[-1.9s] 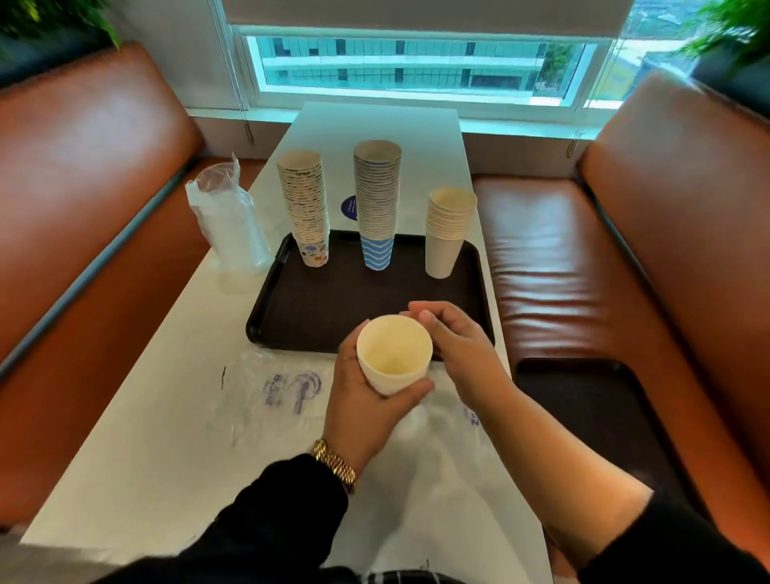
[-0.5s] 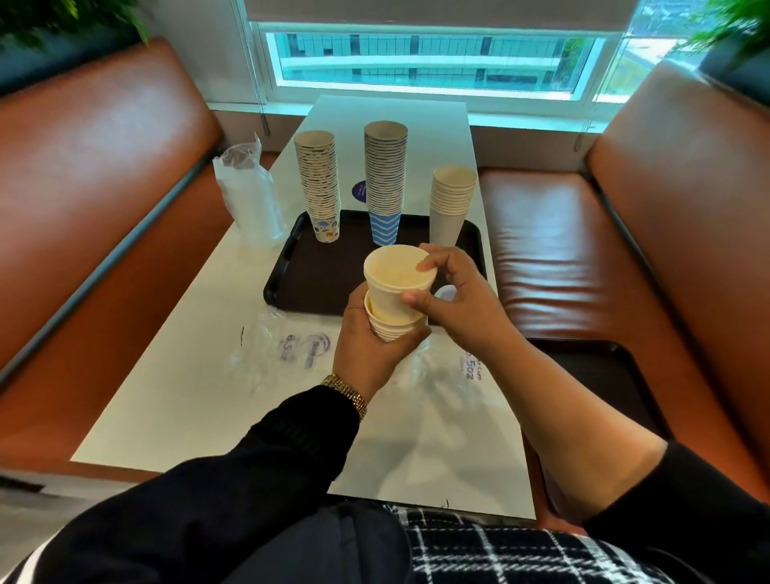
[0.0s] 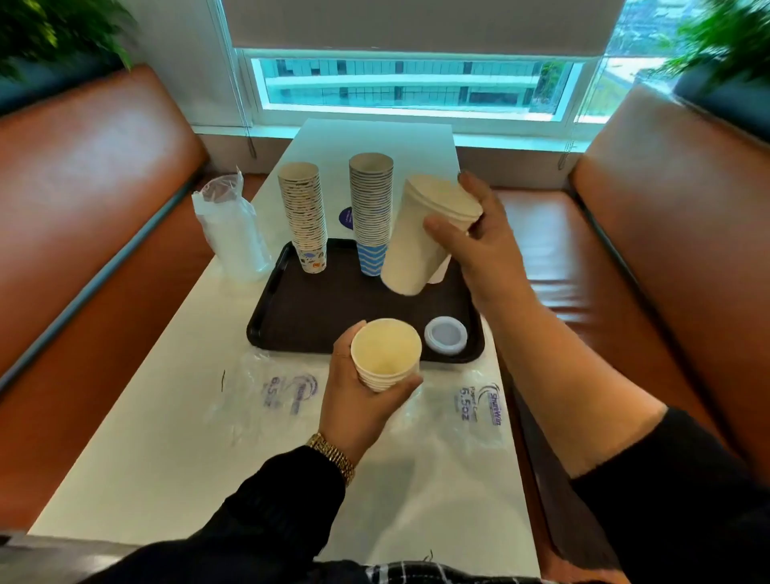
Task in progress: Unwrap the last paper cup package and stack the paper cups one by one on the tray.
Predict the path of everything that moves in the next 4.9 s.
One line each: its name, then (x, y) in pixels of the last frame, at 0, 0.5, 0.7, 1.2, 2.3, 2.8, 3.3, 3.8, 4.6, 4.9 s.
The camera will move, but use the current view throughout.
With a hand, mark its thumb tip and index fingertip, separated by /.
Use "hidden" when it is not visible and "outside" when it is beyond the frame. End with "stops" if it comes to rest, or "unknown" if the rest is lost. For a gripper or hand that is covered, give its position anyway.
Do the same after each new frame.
white paper cup: (428, 234) (449, 182) (442, 207) (443, 203) (443, 203) (443, 203) hidden hidden hidden hidden
white paper cup: (386, 350) (385, 333) (383, 330) (384, 338) (383, 352) (384, 347) (443, 179) (438, 198) (438, 209) (438, 209)
clear plastic cup wrapper: hidden (380, 308) (378, 307) (380, 310) hidden hidden (380, 324) (378, 315) hidden hidden
left hand: (418, 384)/(368, 325) (427, 380)/(372, 316) (424, 383)/(371, 313) (423, 378)/(372, 317) (416, 389)/(368, 330) (417, 383)/(367, 328) (418, 391)/(366, 331) (425, 387)/(370, 325) (416, 401)/(362, 344) (411, 418)/(366, 363)
right hand: (421, 219)/(454, 177) (431, 179)/(469, 155) (426, 218)/(466, 186) (428, 230)/(440, 207) (384, 387)/(396, 350) (385, 372)/(395, 367) (448, 163)/(470, 140) (432, 204)/(441, 197) (381, 385)/(387, 328) (376, 390)/(379, 382)

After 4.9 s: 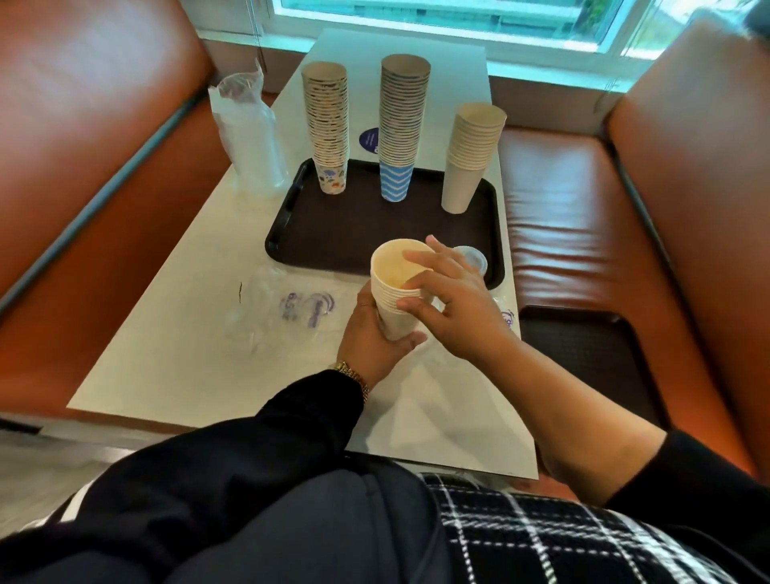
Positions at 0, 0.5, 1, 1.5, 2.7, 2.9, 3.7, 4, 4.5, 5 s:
white paper cup: (401, 267) (398, 268) (398, 268) (406, 248) (482, 114) (482, 114) (482, 114) (482, 114) (482, 114) hidden
white paper cup: hidden hidden hidden (400, 296) (401, 260) (404, 259) (403, 269) (397, 271) (412, 262) (493, 50)
white paper cup: hidden hidden hidden hidden hidden hidden hidden hidden (396, 297) (407, 274)
left hand: (429, 336)/(387, 281) (431, 304)/(370, 239) (435, 303)/(381, 243) (440, 302)/(390, 248) (445, 297)/(389, 242) (445, 297)/(391, 241) (438, 308)/(388, 247) (431, 304)/(384, 247) (436, 301)/(391, 246) (440, 309)/(390, 247)
right hand: (401, 302)/(403, 296) (403, 294)/(400, 291) (405, 287)/(402, 287) (399, 248)/(410, 204) (466, 148)/(525, 119) (463, 172)/(495, 147) (413, 290)/(403, 288) (410, 300)/(411, 296) (396, 275)/(427, 205) (481, 32)/outside

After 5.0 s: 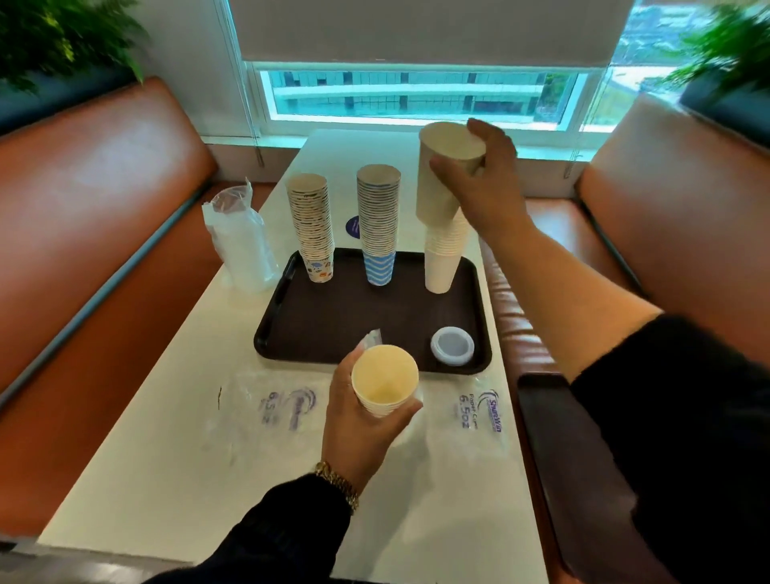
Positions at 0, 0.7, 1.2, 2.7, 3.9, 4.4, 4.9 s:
white paper cup: (446, 172) (451, 204) (451, 204) (451, 204) hidden hidden hidden
white paper cup: (385, 378) (384, 373) (388, 372) (407, 304) (452, 199) stops
right hand: (434, 159)/(468, 128) (446, 237)/(474, 211) (402, 348)/(392, 339) (388, 318)/(411, 268) (438, 260)/(447, 253) (397, 372)/(389, 367) (401, 405)/(391, 400)

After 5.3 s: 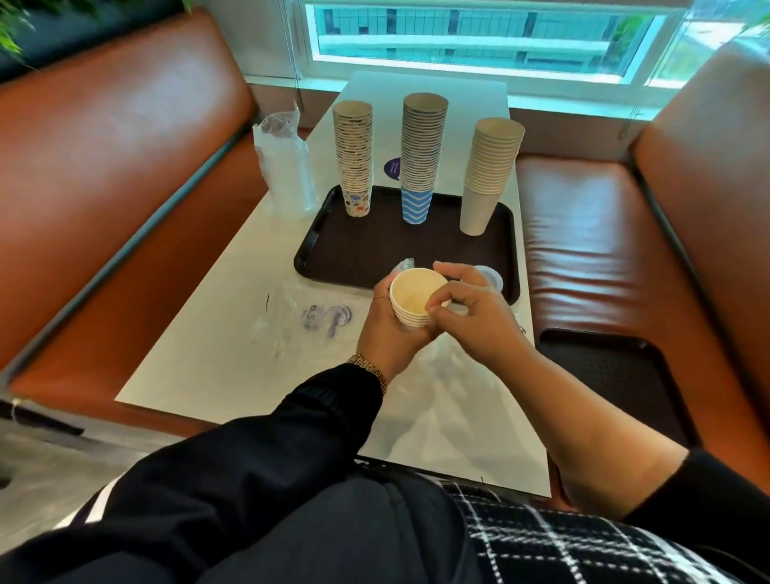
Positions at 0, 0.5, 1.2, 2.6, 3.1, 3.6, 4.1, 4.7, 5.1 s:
white paper cup: (417, 295) (416, 294) (427, 279) (500, 124) (500, 124) (500, 124) (500, 124) (500, 124) hidden
white paper cup: hidden hidden (410, 316) (425, 275) (423, 291) (422, 298) (420, 295) (445, 236) (518, 53)
white paper cup: hidden hidden hidden hidden hidden hidden hidden (421, 303) (422, 277)
right hand: (428, 309)/(424, 308) (420, 324)/(418, 317) (410, 292)/(441, 237) (492, 145)/(544, 99) (458, 258)/(452, 246) (426, 330)/(422, 320) (426, 322)/(426, 311) (427, 231)/(491, 176) (497, 38)/(564, 8)

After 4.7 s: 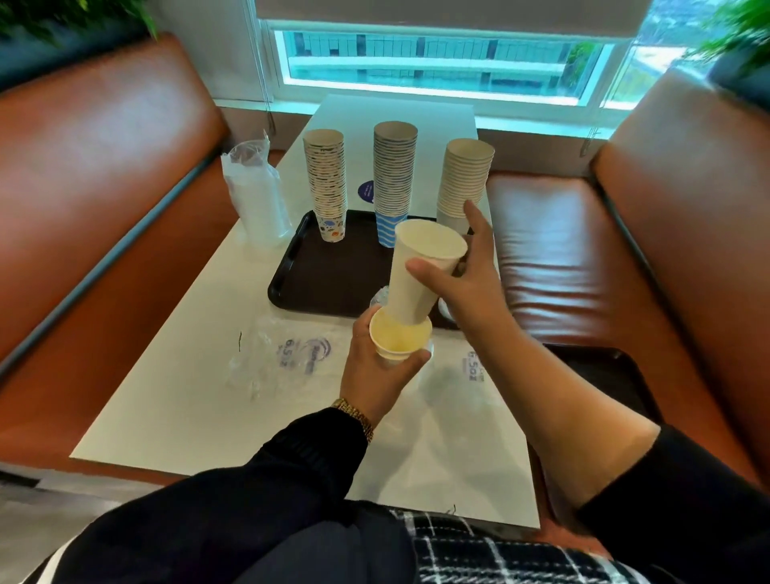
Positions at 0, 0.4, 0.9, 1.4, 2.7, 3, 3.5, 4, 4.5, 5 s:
white paper cup: (421, 270) (482, 86) (469, 148) (470, 144) (470, 144) hidden hidden hidden hidden hidden
white paper cup: (399, 337) (400, 319) (402, 313) (404, 321) (431, 239) (481, 87) (466, 135) (470, 140) stops
white paper cup: hidden hidden hidden hidden (402, 342) (403, 345) (403, 344) (402, 337) (399, 343) (449, 196)
clear plastic cup wrapper: (381, 299) (385, 294) (386, 290) (388, 293) (385, 304) (387, 300) (386, 297) (384, 298) (390, 301) (405, 352)
left hand: (430, 355)/(381, 306) (433, 353)/(385, 307) (432, 351)/(390, 308) (431, 358)/(387, 307) (426, 368)/(392, 324) (428, 368)/(390, 323) (427, 366)/(391, 319) (431, 361)/(387, 314) (419, 373)/(397, 341) (415, 370)/(390, 338)
right hand: (403, 262)/(463, 205) (462, 71)/(523, 43) (445, 160)/(509, 131) (432, 253)/(443, 237) (410, 241)/(442, 213) (459, 82)/(503, 73) (455, 126)/(505, 126) (406, 293)/(424, 260) (387, 367)/(402, 304) (427, 205)/(478, 158)

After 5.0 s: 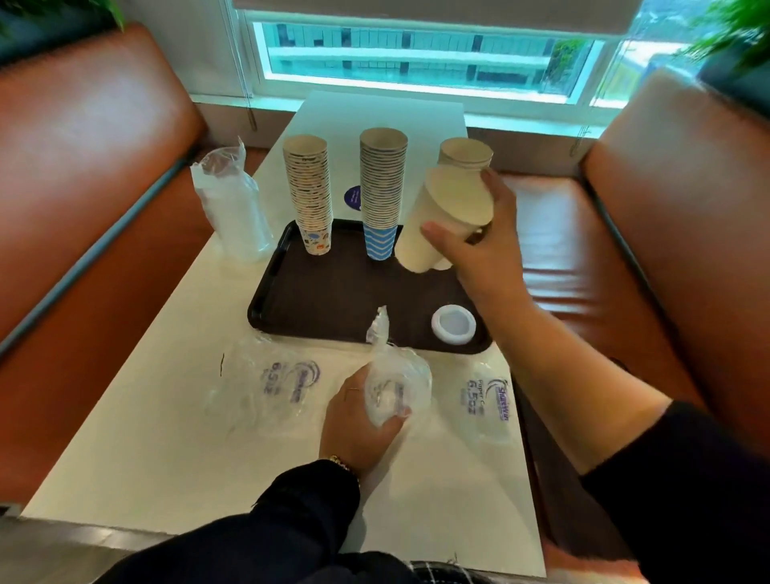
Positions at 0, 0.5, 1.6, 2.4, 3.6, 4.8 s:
white paper cup: (444, 218) (476, 113) (467, 147) stops
clear plastic cup wrapper: (397, 382) (397, 383) (396, 354) (384, 413) (296, 450) (237, 455)
left hand: (408, 403)/(380, 365) (408, 399)/(376, 364) (405, 368)/(357, 325) (341, 413)/(376, 398) (147, 387)/(160, 394) (358, 467)/(373, 413)
right hand: (420, 231)/(476, 177) (448, 108)/(502, 75) (474, 369)/(476, 350) (441, 415)/(431, 386) (424, 438)/(426, 441) (368, 457)/(381, 410)

